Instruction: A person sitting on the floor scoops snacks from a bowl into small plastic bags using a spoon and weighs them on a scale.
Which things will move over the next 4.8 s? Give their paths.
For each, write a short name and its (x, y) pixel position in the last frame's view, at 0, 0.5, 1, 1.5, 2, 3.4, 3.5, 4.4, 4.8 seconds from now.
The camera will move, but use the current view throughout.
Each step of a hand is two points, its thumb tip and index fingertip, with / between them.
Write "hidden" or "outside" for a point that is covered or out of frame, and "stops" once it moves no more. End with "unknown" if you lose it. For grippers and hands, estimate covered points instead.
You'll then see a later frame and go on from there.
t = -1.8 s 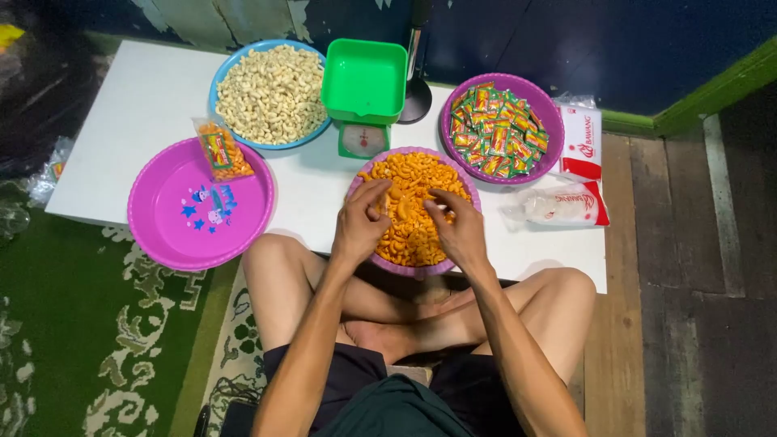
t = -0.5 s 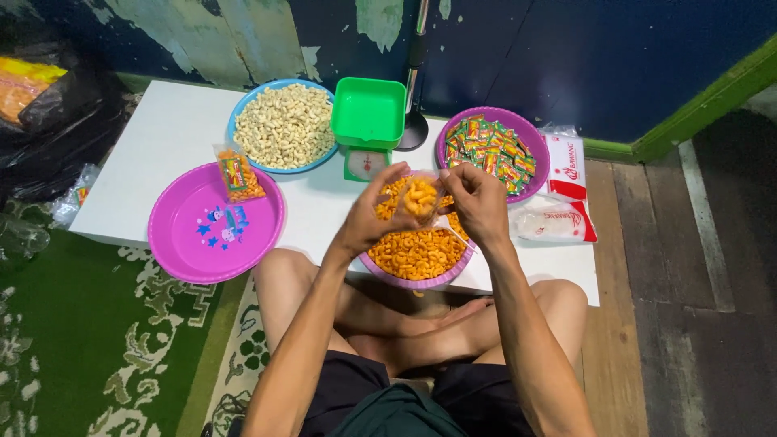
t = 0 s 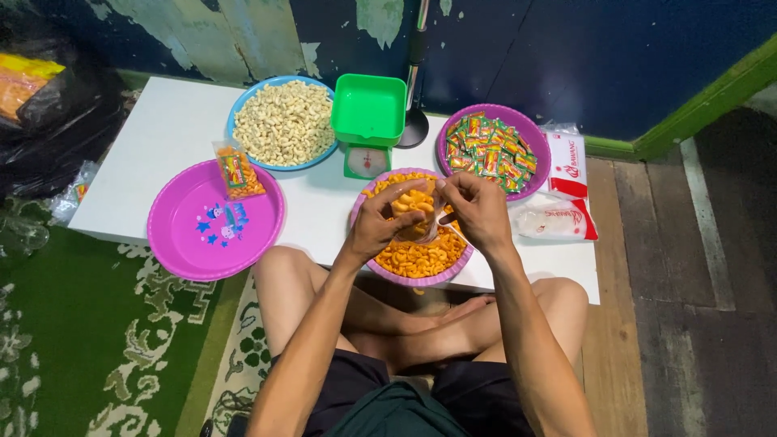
small clear plastic bag of orange snacks: (415, 211) (416, 215) (419, 221) (420, 224) (420, 230) (381, 95) (384, 87) (376, 114) (377, 114)
left hand: (427, 217)/(426, 181) (424, 198)/(427, 181) (425, 195)/(428, 182) (421, 196)/(425, 190) (423, 199)/(424, 196) (367, 79)/(364, 72) (365, 77)/(364, 70) (362, 109)/(356, 95) (351, 180)/(347, 169)
right hand: (443, 183)/(439, 194) (427, 200)/(432, 176) (431, 193)/(433, 190) (433, 198)/(436, 199) (431, 199)/(435, 204) (400, 65)/(398, 68) (400, 62)/(398, 65) (398, 92)/(398, 93) (425, 139)/(424, 143)

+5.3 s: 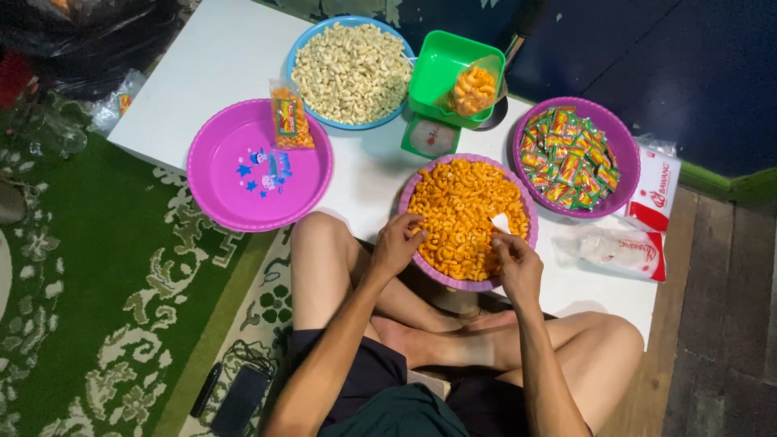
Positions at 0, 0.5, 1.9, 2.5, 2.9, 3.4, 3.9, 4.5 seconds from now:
small clear plastic bag of orange snacks: (474, 89) (474, 89) (474, 89) (497, 90) (493, 208) (490, 251) (483, 259) (479, 261)
left hand: (427, 234)/(424, 220) (421, 238)/(419, 226) (463, 95)/(469, 72) (494, 70)/(495, 64) (502, 211)/(501, 189) (485, 277)/(487, 240) (479, 289)/(481, 242) (462, 285)/(472, 249)
right hand: (495, 243)/(493, 239) (490, 242)/(486, 237) (492, 105)/(502, 69) (516, 110)/(545, 67) (498, 232)/(515, 201) (508, 274)/(522, 241) (500, 284)/(513, 249) (500, 288)/(514, 249)

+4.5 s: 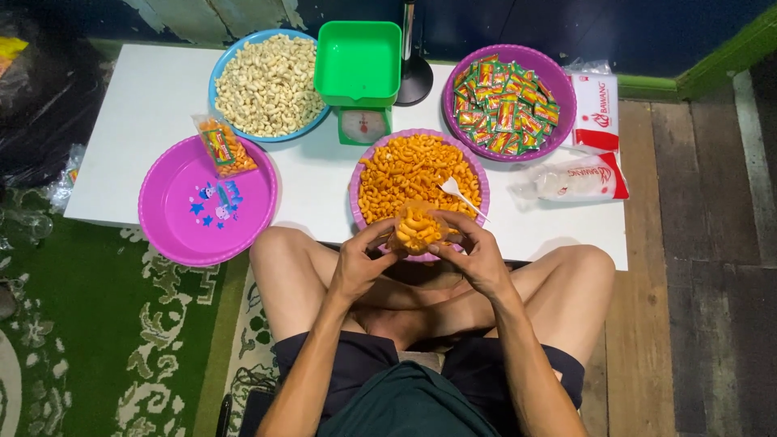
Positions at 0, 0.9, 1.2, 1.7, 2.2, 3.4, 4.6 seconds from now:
small clear plastic bag of orange snacks: (415, 229) (395, 224) (404, 229) (402, 230) (373, 216) (400, 209) (400, 219)
left hand: (400, 257)/(397, 220) (387, 255)/(377, 219) (394, 258)/(384, 221) (389, 257)/(381, 221) (365, 237)/(353, 209) (392, 231)/(388, 200) (397, 240)/(388, 210)
right hand: (429, 249)/(434, 209) (452, 236)/(455, 212) (424, 250)/(429, 214) (420, 248)/(425, 217) (472, 214)/(473, 214) (489, 209)/(480, 206) (484, 212)/(478, 219)

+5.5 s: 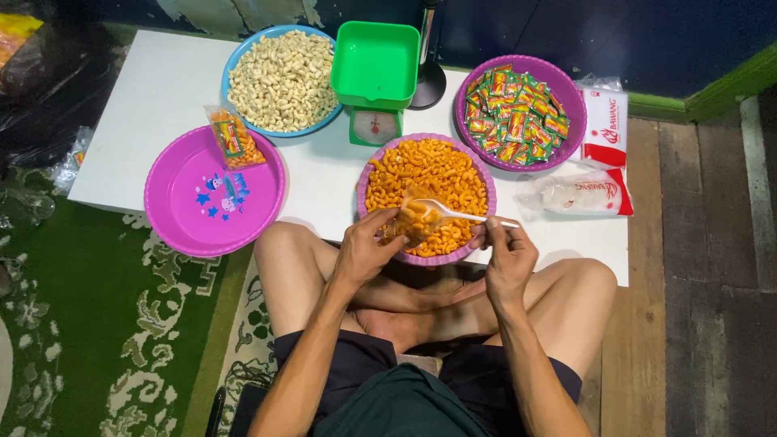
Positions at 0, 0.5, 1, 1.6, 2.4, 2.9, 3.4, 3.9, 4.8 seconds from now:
white plastic spoon: (464, 216) (473, 204) (483, 196) (456, 222) (445, 222) (451, 218) (452, 225) (464, 224) (464, 225)
left hand: (405, 240)/(399, 209) (396, 242)/(389, 212) (387, 245)/(380, 218) (391, 245)/(387, 215) (392, 245)/(387, 217) (392, 240)/(384, 211) (401, 244)/(394, 217) stops
right hand: (492, 219)/(485, 220) (506, 208)/(499, 215) (505, 215)/(505, 205) (479, 234)/(476, 226) (472, 235)/(468, 228) (476, 235)/(472, 228) (472, 244)/(471, 241) (488, 238)/(482, 235) (496, 233)/(487, 237)

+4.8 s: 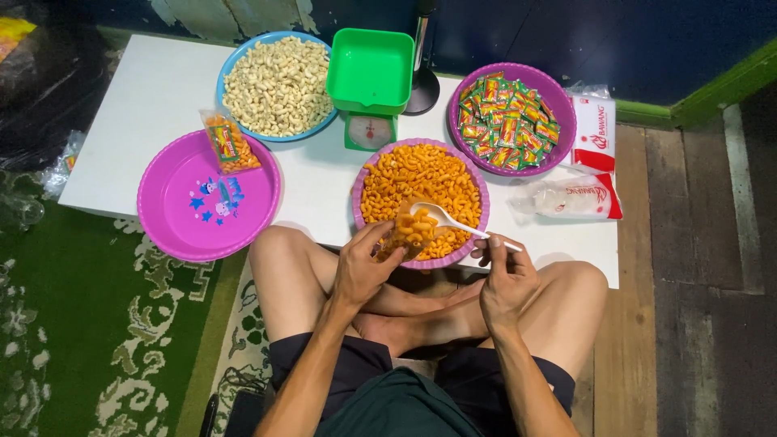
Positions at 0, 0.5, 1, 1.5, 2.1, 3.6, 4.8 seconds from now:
white plastic spoon: (464, 227) (467, 227) (469, 226) (461, 226) (462, 225) (457, 225) (488, 199)
right hand: (495, 235)/(486, 238) (497, 228)/(490, 234) (498, 226)/(490, 234) (492, 224)/(484, 234) (493, 221)/(486, 228) (484, 217)/(476, 230) (518, 197)/(511, 209)

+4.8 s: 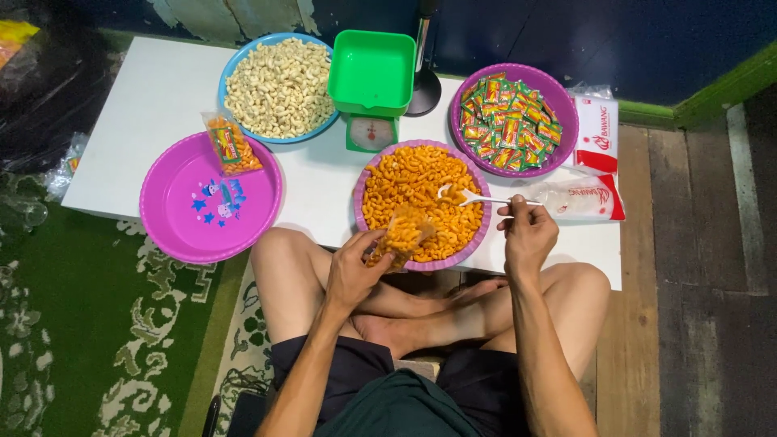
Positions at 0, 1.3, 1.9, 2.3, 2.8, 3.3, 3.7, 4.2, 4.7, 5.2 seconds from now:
small clear plastic bag of orange snacks: (404, 234) (415, 237) (414, 239) (420, 239) (429, 242) (430, 247) (431, 251) (428, 253) (422, 256) (422, 257)
white plastic spoon: (489, 199) (464, 233) (470, 230) (471, 233) (484, 239) (483, 240) (483, 238) (484, 237) (481, 238) (477, 239)
left hand: (390, 256)/(385, 232) (404, 257)/(398, 230) (402, 256)/(397, 229) (407, 258)/(402, 231) (411, 259)/(410, 232) (416, 261)/(417, 233) (420, 263)/(418, 234) (416, 264)/(413, 239) stops
right hand: (519, 197)/(512, 209) (493, 243)/(488, 239) (502, 241)/(496, 237) (499, 245)/(495, 240) (514, 250)/(507, 247) (523, 246)/(514, 243) (522, 243)/(512, 239) (520, 239)/(510, 238) (517, 239)/(506, 238) (514, 233)/(504, 236)

